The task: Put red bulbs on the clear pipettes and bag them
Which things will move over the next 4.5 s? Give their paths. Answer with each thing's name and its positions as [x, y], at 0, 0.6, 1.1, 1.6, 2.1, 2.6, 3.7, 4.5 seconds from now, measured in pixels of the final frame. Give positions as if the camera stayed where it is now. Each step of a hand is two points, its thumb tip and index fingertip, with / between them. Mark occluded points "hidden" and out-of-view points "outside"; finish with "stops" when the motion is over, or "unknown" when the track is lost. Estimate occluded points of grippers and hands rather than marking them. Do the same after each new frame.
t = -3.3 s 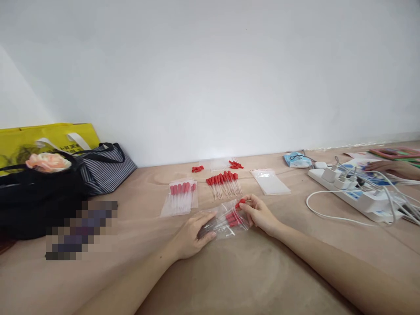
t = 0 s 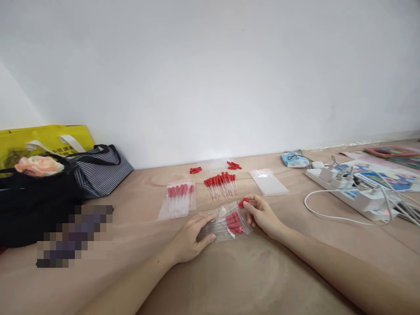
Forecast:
clear zip bag: [226, 223] [225, 222] [224, 223] [225, 222] [221, 225] [195, 215] [167, 203] [164, 204]
clear zip bag: [268, 182] [268, 182] [268, 182] [268, 182] [268, 182] [268, 182] [267, 180] [226, 232]
clear pipette with red bulb: [234, 209] [228, 214] [222, 215] [222, 215] hidden hidden hidden hidden
left hand: [213, 236]/[218, 218] [213, 235]/[218, 217] [214, 235]/[218, 219] [214, 233]/[217, 219] [232, 219]/[226, 207] [198, 199]/[193, 194] [181, 200]/[181, 200] [216, 221]/[217, 217]
right hand: [243, 202]/[245, 202] [238, 205]/[239, 208] [236, 207]/[233, 213] [239, 212]/[242, 211] [238, 215]/[242, 215] [239, 208]/[243, 213] [262, 187]/[266, 189] [233, 214]/[233, 208]

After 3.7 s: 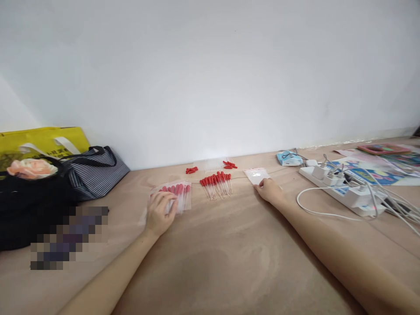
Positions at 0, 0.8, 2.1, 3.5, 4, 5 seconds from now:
clear zip bag: [261, 179] [219, 231] [219, 224] [220, 226] [224, 223] [225, 222]
left hand: [176, 201]/[176, 200] [210, 220]/[211, 217] unknown
right hand: [256, 186]/[260, 187] [227, 213]/[227, 207] [231, 216]/[235, 218] [247, 248]/[234, 236] [233, 185]/[234, 186] [231, 180]/[232, 174]

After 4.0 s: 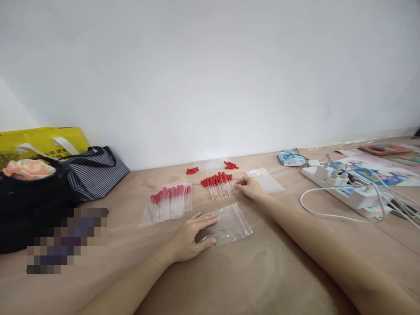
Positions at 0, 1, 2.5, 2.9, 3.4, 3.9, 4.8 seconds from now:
clear pipette with red bulb: [232, 185] [233, 182] [229, 226] [226, 228] stops
clear pipette with red bulb: hidden hidden hidden [232, 184] [227, 178] [261, 191] [229, 222]
right hand: [235, 186]/[236, 186] [232, 180]/[233, 175] [237, 225]/[239, 222] [230, 184]/[231, 185] [220, 173]/[220, 174] [268, 174]/[268, 176] [236, 220]/[234, 217]

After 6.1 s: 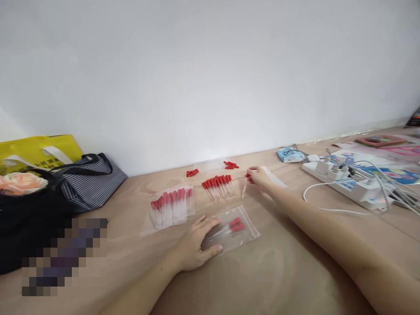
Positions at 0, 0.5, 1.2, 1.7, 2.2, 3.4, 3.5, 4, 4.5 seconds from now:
clear pipette with red bulb: [245, 185] [255, 203] [232, 221] stops
clear pipette with red bulb: hidden hidden [233, 185] [234, 184] [240, 185] [232, 220] stops
right hand: [246, 173]/[247, 173] [263, 191]/[265, 193] [238, 215]/[238, 220] [234, 177]/[233, 179] [242, 175]/[241, 175] [239, 210]/[240, 209] [238, 212]/[237, 212] [234, 181]/[234, 183] [233, 176]/[233, 175]

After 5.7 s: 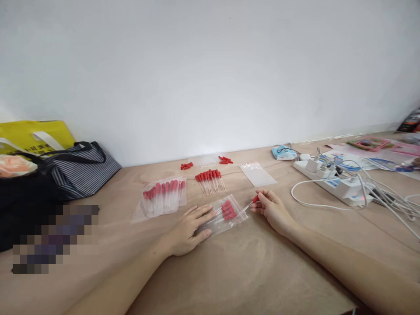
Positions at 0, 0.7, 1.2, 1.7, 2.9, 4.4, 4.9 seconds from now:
clear zip bag: [223, 215] [221, 216] [220, 217] [220, 221] [244, 182] [238, 180] [238, 180]
clear zip bag: hidden hidden hidden hidden [259, 173] [216, 225] [217, 235]
clear pipette with red bulb: [248, 206] [226, 217] [225, 220] hidden hidden hidden hidden
left hand: [211, 232]/[218, 213] [212, 233]/[218, 212] [211, 233]/[217, 213] [211, 240]/[218, 217] [210, 239]/[216, 220] [209, 246]/[216, 219] [198, 249]/[210, 229]
right hand: [257, 192]/[257, 194] [240, 211]/[240, 210] [235, 213]/[239, 216] [235, 218]/[239, 204] [263, 170]/[265, 171] [232, 193]/[235, 192] [214, 175]/[215, 174]

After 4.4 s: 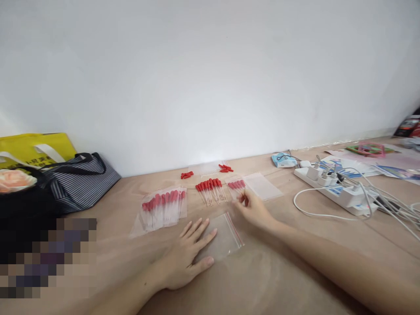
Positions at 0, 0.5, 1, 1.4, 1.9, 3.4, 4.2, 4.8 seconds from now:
clear zip bag: [219, 237] [220, 248] [221, 241] [224, 235] [224, 233] [224, 234] [222, 233] [220, 234]
clear pipette with red bulb: [221, 189] [220, 189] [235, 187] [251, 207] [235, 221] [221, 237] stops
clear pipette with red bulb: hidden hidden [226, 190] [226, 190] [226, 190] [244, 189] [246, 208] [226, 227]
left hand: [212, 263]/[219, 232] [200, 266]/[213, 243] [205, 264]/[215, 241] [210, 259]/[218, 237] [211, 256]/[216, 224] [206, 255]/[216, 240] [207, 255]/[214, 235] [206, 256]/[212, 227]
right hand: [234, 203]/[237, 202] [215, 184]/[216, 183] [237, 181]/[236, 172] [253, 202]/[253, 192] [243, 211]/[244, 210] [238, 183]/[237, 185] [248, 204]/[253, 198] [234, 218]/[238, 210]

